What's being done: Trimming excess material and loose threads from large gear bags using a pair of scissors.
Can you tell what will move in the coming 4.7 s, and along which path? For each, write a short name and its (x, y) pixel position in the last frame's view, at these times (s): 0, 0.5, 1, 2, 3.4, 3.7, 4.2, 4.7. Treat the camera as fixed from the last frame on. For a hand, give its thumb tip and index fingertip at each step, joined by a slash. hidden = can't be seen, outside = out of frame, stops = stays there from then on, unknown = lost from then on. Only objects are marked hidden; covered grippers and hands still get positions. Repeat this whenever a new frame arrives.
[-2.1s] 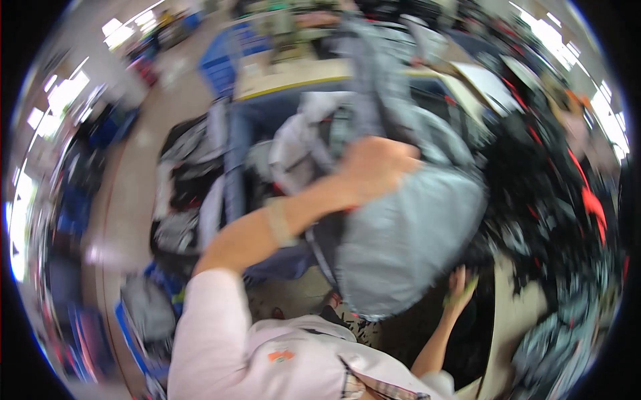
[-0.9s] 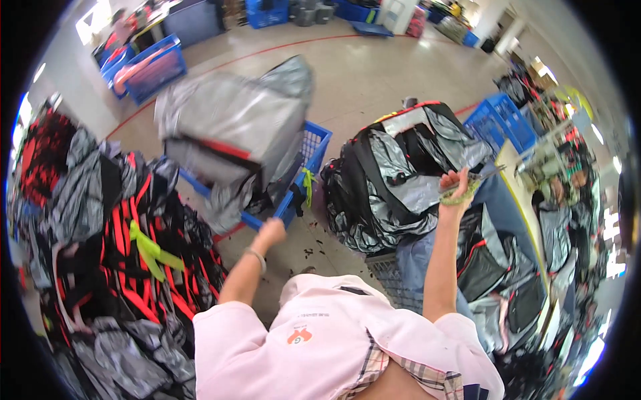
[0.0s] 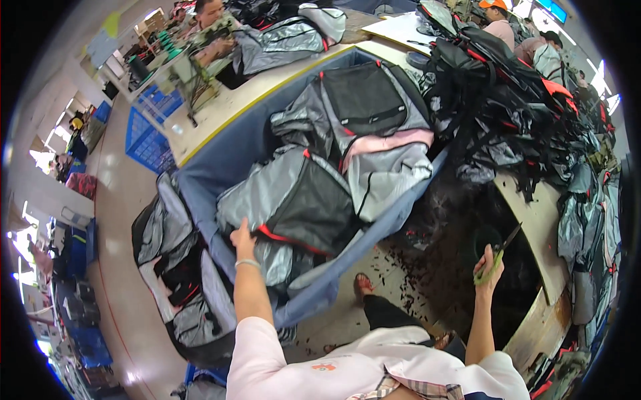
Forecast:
scissors with green-wrapped handles: (497, 256) (356, 208) (486, 245) (386, 372) (404, 367) (411, 367) (422, 349) (440, 331)
gray and black gear bag: (290, 205) (335, 137) (393, 394) (422, 339) (405, 326) (409, 334) (449, 329) (485, 311)
left hand: (252, 217)/(252, 227) (296, 214)/(295, 227) (48, 153)/(60, 147) (462, 205)/(460, 194) (429, 173)/(429, 170) (434, 183)/(432, 177) (457, 185)/(453, 176) (465, 180)/(462, 175)
right hand: (491, 247)/(490, 256) (340, 201)/(352, 202) (410, 290)/(438, 267) (376, 371)/(381, 375) (404, 364)/(412, 370) (408, 365)/(412, 371) (421, 351)/(421, 356) (437, 333)/(442, 333)

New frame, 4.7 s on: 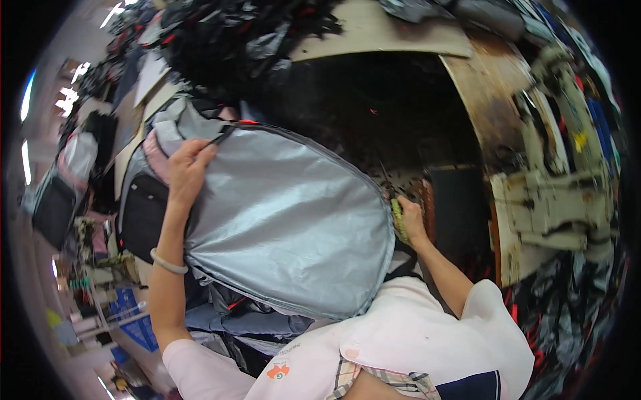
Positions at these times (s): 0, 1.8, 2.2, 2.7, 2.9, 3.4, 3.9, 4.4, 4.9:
scissors with green-wrapped handles: (394, 205) (284, 106) (284, 100) (337, 62) (360, 50) (356, 50) (372, 145) (336, 167) (350, 226)
gray and black gear bag: (288, 220) (281, 221) (282, 218) (232, 286) (205, 330) (190, 219) (267, 197) (251, 224) (252, 254)
left hand: (212, 151)/(212, 149) (235, 140)/(234, 142) (235, 139)/(236, 140) (134, 295)/(140, 295) (103, 377)/(108, 373) (389, 229)/(363, 215) (259, 111)/(247, 100) (182, 176)/(169, 183) (172, 207)/(159, 210)
right hand: (393, 209)/(398, 204) (296, 111)/(286, 93) (293, 100)/(282, 87) (323, 69)/(334, 65) (350, 51)/(364, 55) (337, 58)/(343, 63) (350, 149)/(359, 148) (328, 175)/(343, 168) (346, 239)/(358, 226)

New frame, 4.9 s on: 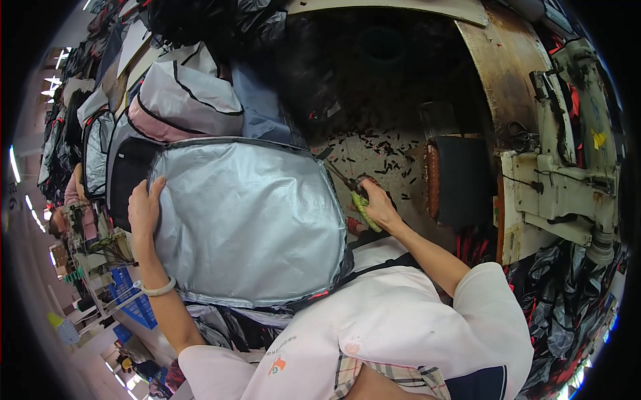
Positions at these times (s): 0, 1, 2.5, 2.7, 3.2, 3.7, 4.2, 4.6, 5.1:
scissors with green-wrapped handles: (355, 190) (350, 123) (326, 54) (399, 93) (362, 380) outside outside (265, 394) (277, 353)
gray and black gear bag: (250, 222) (223, 219) (244, 198) (259, 164) (233, 384) outside (383, 388) (382, 392) (368, 379)
left hand: (162, 180)/(147, 185) (103, 189)/(102, 216) (180, 116)/(177, 133) (198, 90)/(195, 93) outside outside (405, 386)/(408, 389) (381, 397)/outside (385, 362)/(384, 371)
right hand: (351, 204)/(363, 190) (329, 132)/(341, 128) (309, 57)/(320, 56) (371, 82)/(370, 85) (178, 308)/(173, 300) outside outside (253, 397)/(260, 390) (256, 358)/(261, 348)

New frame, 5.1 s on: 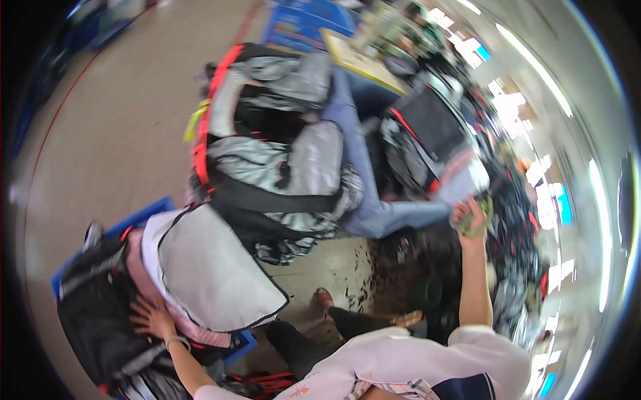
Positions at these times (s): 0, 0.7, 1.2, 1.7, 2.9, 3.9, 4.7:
scissors with green-wrapped handles: (475, 214) (482, 271) (479, 300) (484, 292) (481, 230) (437, 289) (452, 276)
gray and black gear bag: (439, 140) (439, 140) (442, 147) (470, 151) (476, 185) (483, 231) (489, 226)
left hand: (158, 302)/(137, 297) (353, 143)/(348, 141) (405, 100)/(393, 92) (446, 115)/(440, 112) (486, 147)/(492, 135) (511, 177)/(508, 171) (508, 164)/(504, 159)
right hand: (475, 197)/(470, 202) (483, 264)/(476, 271) (485, 293)/(479, 298) (487, 286)/(482, 291) (478, 226)/(478, 229) (437, 286)/(436, 294) (451, 276)/(452, 281)

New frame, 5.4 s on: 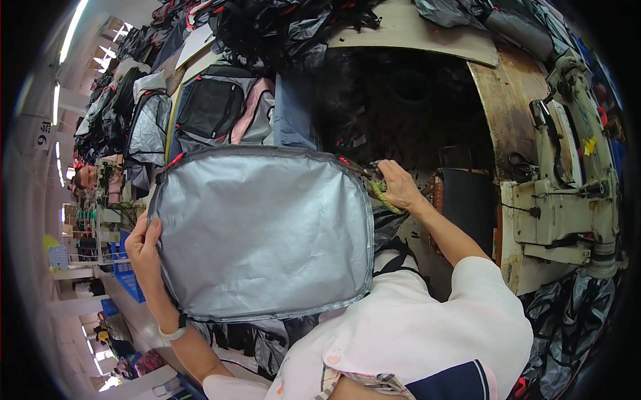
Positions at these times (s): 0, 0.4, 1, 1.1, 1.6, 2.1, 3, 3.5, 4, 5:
scissors with green-wrapped handles: (373, 178) (373, 176) (361, 167) (363, 160) (269, 116) (265, 114) (240, 117) (340, 85) (454, 107) (354, 162)
gray and black gear bag: (262, 232) (265, 218) (269, 197) (267, 195) (264, 192) (261, 189) (256, 191) (248, 226) (157, 228) (256, 225)
left hand: (155, 222)/(157, 212) (162, 197)/(167, 194) (178, 167)/(177, 180) (180, 164)/(178, 179) (200, 156)/(199, 170) (205, 153)/(200, 169) (200, 161)/(195, 178) (153, 215)/(154, 228) (81, 134)/(87, 136) (200, 272)/(192, 268)
right hand: (372, 186)/(380, 171) (371, 180)/(385, 176) (367, 174)/(370, 169) (363, 164)/(367, 156) (282, 117)/(275, 103) (274, 115)/(271, 103) (247, 117)/(244, 103) (329, 89)/(344, 84) (442, 104)/(455, 115) (328, 183)/(349, 161)

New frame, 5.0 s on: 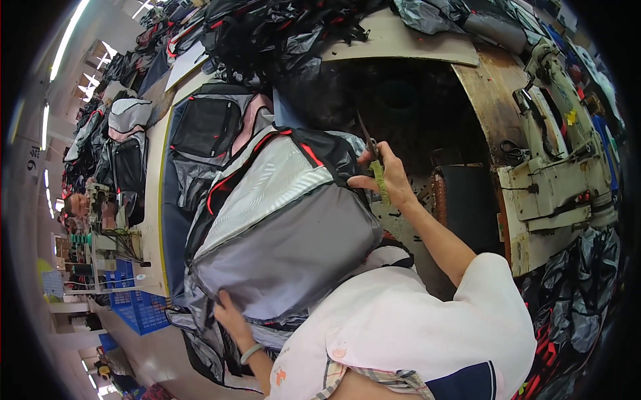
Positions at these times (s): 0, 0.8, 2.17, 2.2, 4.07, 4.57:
scissors with green-wrapped handles: (375, 160) (428, 152) (299, 74) (296, 75) hidden outside
gray and black gear bag: (280, 230) (327, 138) (306, 122) (305, 121) hidden outside
left hand: (218, 288)/(206, 285) (261, 64)/(249, 73) (252, 90)/(247, 96) (252, 90)/(247, 97) unknown
right hand: (352, 182)/(369, 160) (419, 155)/(433, 151) (313, 76)/(306, 64) (309, 77)/(302, 66) unknown

